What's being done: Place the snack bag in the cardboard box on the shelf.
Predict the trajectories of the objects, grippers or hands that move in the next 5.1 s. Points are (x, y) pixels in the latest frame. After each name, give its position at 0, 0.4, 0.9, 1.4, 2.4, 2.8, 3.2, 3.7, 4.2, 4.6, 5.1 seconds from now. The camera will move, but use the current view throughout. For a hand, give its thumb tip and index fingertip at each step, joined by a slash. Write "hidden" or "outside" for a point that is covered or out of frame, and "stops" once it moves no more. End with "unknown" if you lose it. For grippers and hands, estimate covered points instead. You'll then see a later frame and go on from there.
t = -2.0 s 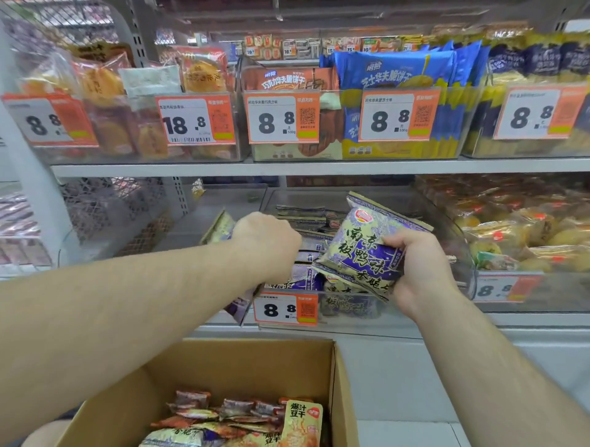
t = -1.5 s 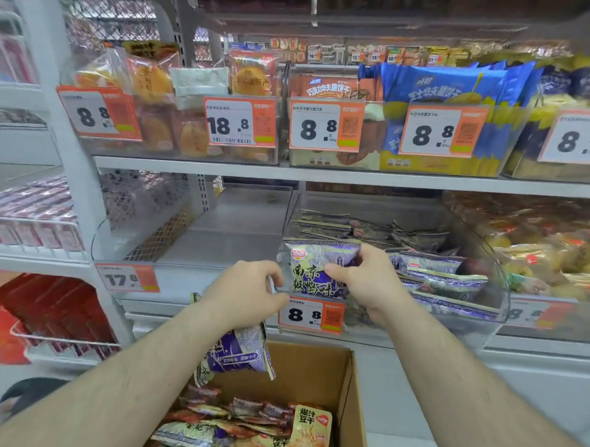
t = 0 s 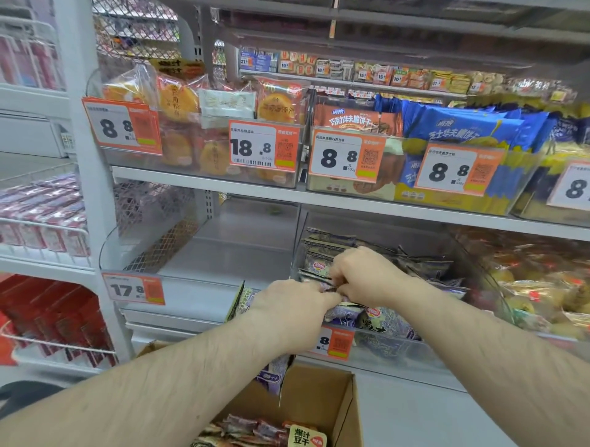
purple and green snack bag: (341, 312) (331, 301) (325, 312) stops
purple and green snack bag: (263, 355) (252, 357) (239, 361) (245, 371) (349, 314) (462, 279) (472, 292) (440, 284) (391, 300) (393, 304) (398, 303)
right hand: (340, 291)/(338, 290) (338, 292)/(334, 295) (313, 299)/(322, 297) (345, 265)/(335, 259) (399, 276)/(380, 251) (470, 297)/(477, 283) (473, 309)/(470, 293) (447, 300)/(448, 279) (409, 313)/(403, 273) (416, 317)/(416, 294) (422, 321)/(424, 299)

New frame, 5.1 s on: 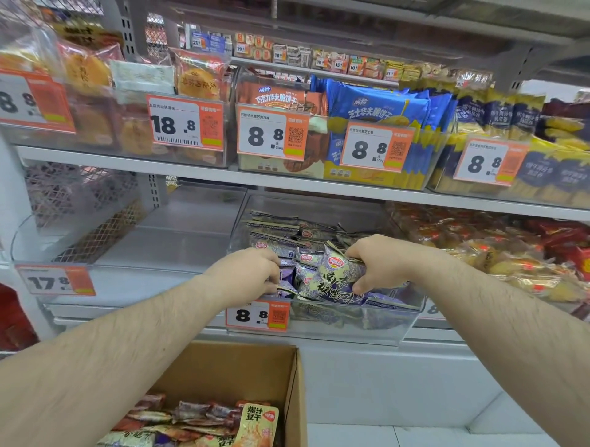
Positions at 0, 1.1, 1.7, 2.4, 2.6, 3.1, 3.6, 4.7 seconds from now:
purple and green snack bag: (332, 277) (323, 303) (320, 308) (316, 312) (317, 310) (321, 312) stops
left hand: (278, 279)/(278, 282) (331, 291)/(332, 272) (327, 306)/(324, 284) (325, 316)/(312, 286) (326, 309)/(323, 285) (202, 396)/(205, 390) outside outside
right hand: (351, 290)/(353, 270) (387, 294)/(392, 290) (375, 280)/(384, 279) (373, 274)/(379, 272) (378, 277)/(379, 274) (234, 384)/(235, 386) outside outside

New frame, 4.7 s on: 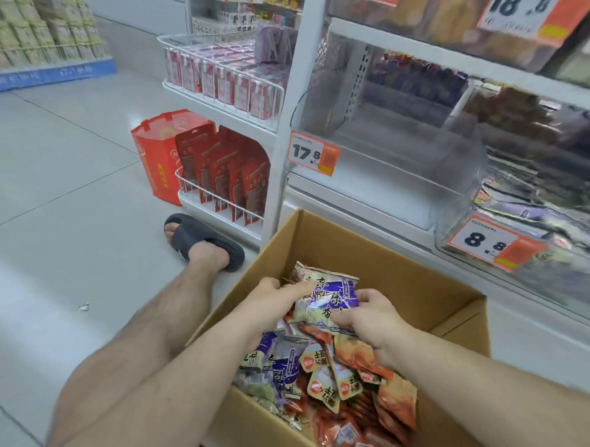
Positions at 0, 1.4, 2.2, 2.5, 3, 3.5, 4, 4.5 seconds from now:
purple and green snack bag: (324, 300) outside outside outside outside outside outside outside
left hand: (318, 282)/(288, 286) outside outside outside outside outside outside (497, 272)/(510, 261)
right hand: (325, 322)/(343, 300) outside outside outside outside outside outside (506, 269)/(489, 267)

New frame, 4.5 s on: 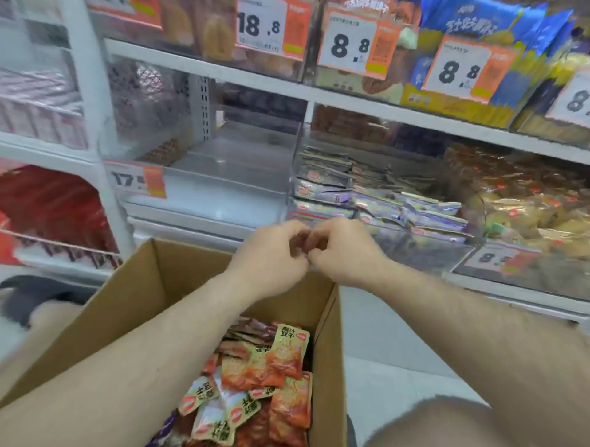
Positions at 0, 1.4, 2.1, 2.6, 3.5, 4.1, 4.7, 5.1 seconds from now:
purple and green snack bag: hidden (129, 320) (130, 294) (218, 241) (233, 120) (249, 130) (255, 127) (257, 129)
purple and green snack bag: hidden hidden (200, 302) (218, 287) (258, 107) (268, 113) (276, 111) (279, 111)
left hand: (305, 259)/(317, 246) (138, 313)/(135, 301) (116, 270)/(153, 280) (221, 220)/(213, 219) (248, 112)/(206, 112) (262, 124)/(230, 118) (271, 127)/(242, 111) (273, 130)/(243, 116)
right hand: (314, 254)/(301, 256) (200, 290)/(205, 303) (206, 313)/(212, 280) (270, 287)/(260, 224) (305, 153)/(324, 139) (303, 165)/(312, 162) (338, 154)/(352, 151) (354, 155)/(366, 154)

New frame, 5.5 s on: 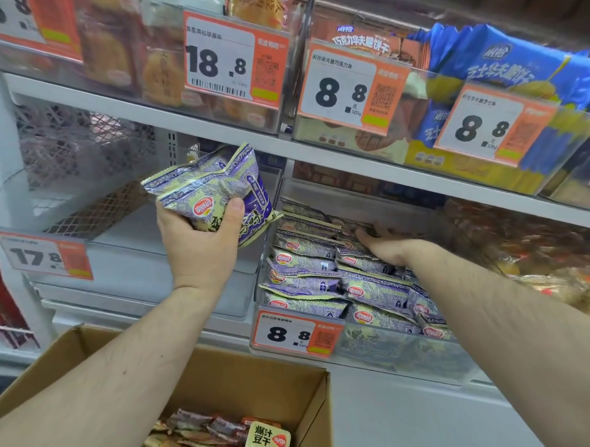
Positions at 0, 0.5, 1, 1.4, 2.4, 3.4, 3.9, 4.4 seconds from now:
purple and green snack bag: (215, 198) (207, 203) (218, 200) (218, 209) (324, 197) (313, 200) (319, 192) (319, 192)
purple and green snack bag: (245, 173) (240, 176) (243, 159) (240, 171) hidden hidden hidden hidden
left hand: (236, 197)/(190, 178) (235, 202)/(180, 185) (237, 199)/(169, 164) (237, 209)/(177, 187) (268, 254)/(273, 206) (235, 278)/(231, 232) outside outside
right hand: (354, 228)/(375, 222) (382, 256)/(388, 245) (376, 265)/(397, 250) (281, 274)/(298, 252) (315, 184)/(326, 191) (299, 216)/(335, 216) outside outside

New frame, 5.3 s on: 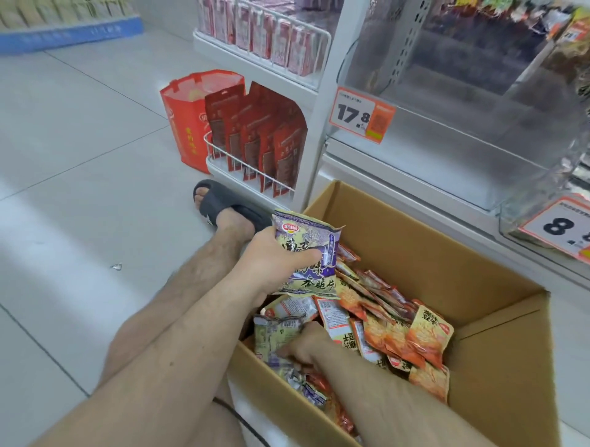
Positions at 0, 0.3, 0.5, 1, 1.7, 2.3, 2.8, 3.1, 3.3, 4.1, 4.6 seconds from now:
purple and green snack bag: (307, 253) (308, 233) (333, 233) (439, 253) outside outside outside stops
purple and green snack bag: (278, 337) (345, 297) (444, 288) (445, 293) outside outside hidden hidden hidden hidden hidden
purple and green snack bag: (307, 387) (307, 387) (307, 387) (307, 387) (307, 387) (307, 387) (307, 387) (307, 387) (307, 387) (438, 273) (579, 226)
left hand: (319, 255)/(309, 242) (310, 223)/(306, 221) (346, 219)/(336, 221) (475, 234)/(443, 238) outside outside/(577, 104) outside/(562, 96) (387, 242)/(389, 233) (337, 264)/(336, 256) (445, 269)/(440, 270) (550, 215)/(550, 201)
right hand: (276, 356)/(292, 351) (354, 318)/(365, 296) (453, 332)/(455, 270) (459, 292)/(472, 241) outside outside outside (403, 288)/(398, 287) (322, 380)/(330, 362) (462, 306)/(456, 310) (583, 223)/(581, 216)

